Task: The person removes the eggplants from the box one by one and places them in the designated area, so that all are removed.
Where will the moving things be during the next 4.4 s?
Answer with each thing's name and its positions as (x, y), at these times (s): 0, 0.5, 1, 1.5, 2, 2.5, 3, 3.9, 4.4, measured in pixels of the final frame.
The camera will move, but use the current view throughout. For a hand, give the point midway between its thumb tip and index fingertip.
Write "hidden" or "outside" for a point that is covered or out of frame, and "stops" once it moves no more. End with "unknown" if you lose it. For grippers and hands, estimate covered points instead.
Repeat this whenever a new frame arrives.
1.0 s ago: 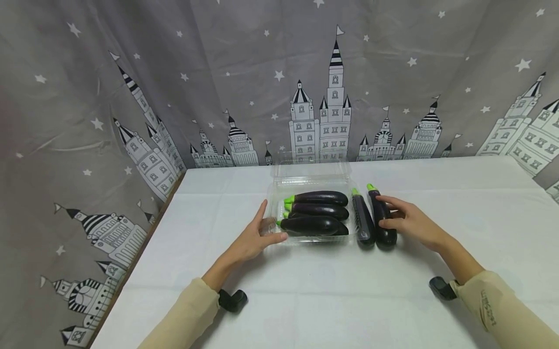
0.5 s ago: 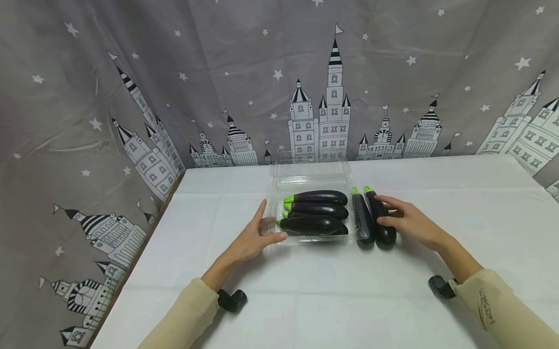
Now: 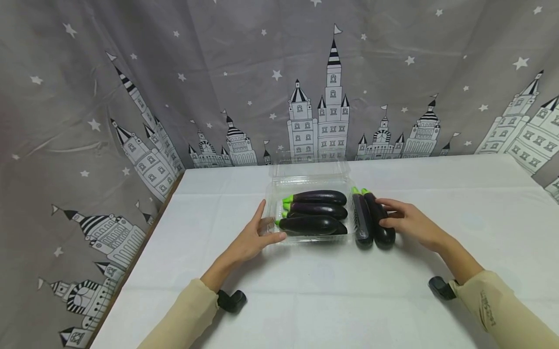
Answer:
right hand: (366, 210) (365, 212) (366, 213) (366, 213) (367, 213) (373, 206) (370, 199) (322, 207) (295, 206)

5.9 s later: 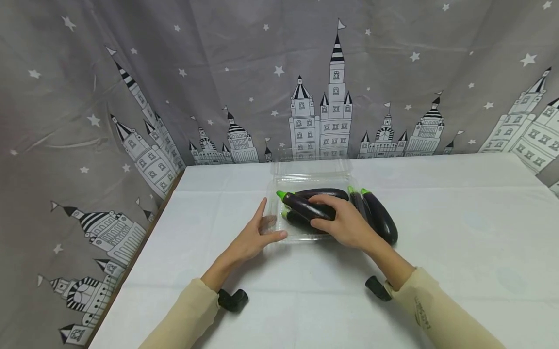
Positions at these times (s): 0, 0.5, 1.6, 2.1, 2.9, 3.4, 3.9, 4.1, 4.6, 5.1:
dark purple eggplant: (307, 208) (325, 200) (334, 201) (340, 203) (359, 203) (403, 197) (413, 210) (408, 214) (404, 217) (402, 218)
right hand: (299, 211) (308, 196) (318, 201) (324, 202) (343, 201) (388, 192) (397, 203) (392, 207) (385, 209) (387, 209)

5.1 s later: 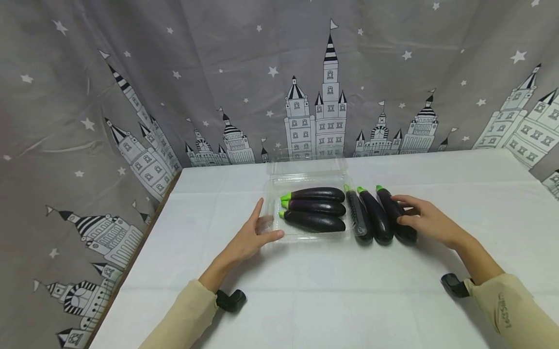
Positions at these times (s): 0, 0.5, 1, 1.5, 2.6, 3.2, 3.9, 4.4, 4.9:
right hand: (382, 207) (381, 209) (388, 208) (390, 203) (328, 218) (302, 212) (292, 215) (294, 221) (293, 222)

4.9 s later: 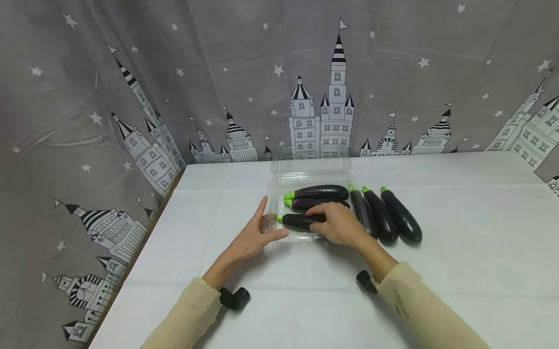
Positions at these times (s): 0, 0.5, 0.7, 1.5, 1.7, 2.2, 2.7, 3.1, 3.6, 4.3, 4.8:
dark purple eggplant: (308, 223) (307, 221) (306, 216) (313, 205) (316, 203) (322, 200) (323, 198) (324, 198) (325, 193) (356, 195) (402, 201)
right hand: (297, 221) (297, 220) (297, 216) (301, 203) (304, 200) (307, 197) (309, 196) (309, 194) (311, 189) (341, 186) (385, 190)

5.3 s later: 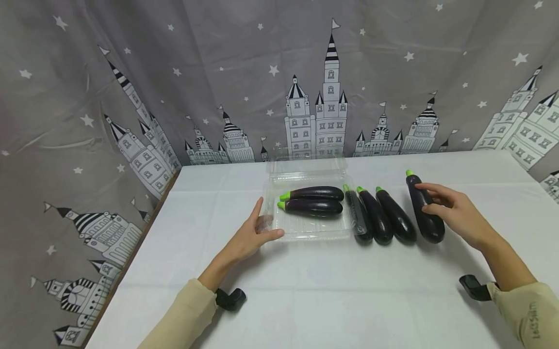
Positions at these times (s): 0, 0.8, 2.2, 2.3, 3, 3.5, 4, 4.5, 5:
dark purple eggplant: (425, 207) (420, 213) (417, 219) stops
right hand: (408, 195) (404, 202) (402, 205) (403, 204) (400, 189) (351, 192) (309, 196) (303, 196) (299, 205)

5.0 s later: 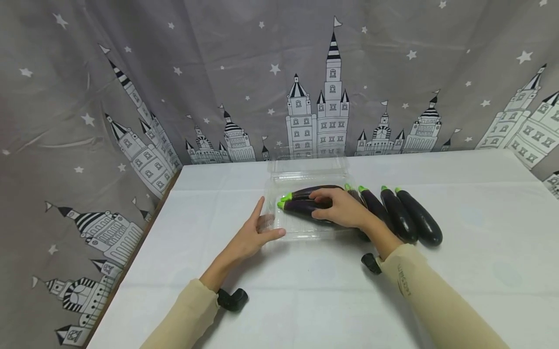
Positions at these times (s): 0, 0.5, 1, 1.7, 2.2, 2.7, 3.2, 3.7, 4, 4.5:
dark purple eggplant: (308, 209) (308, 211) (307, 212) (313, 195) (318, 191) (319, 193) (321, 192) (328, 187) (348, 183) (390, 191)
right hand: (300, 205) (296, 210) (296, 212) (300, 195) (303, 189) (303, 191) (303, 190) (311, 182) (330, 179) (372, 186)

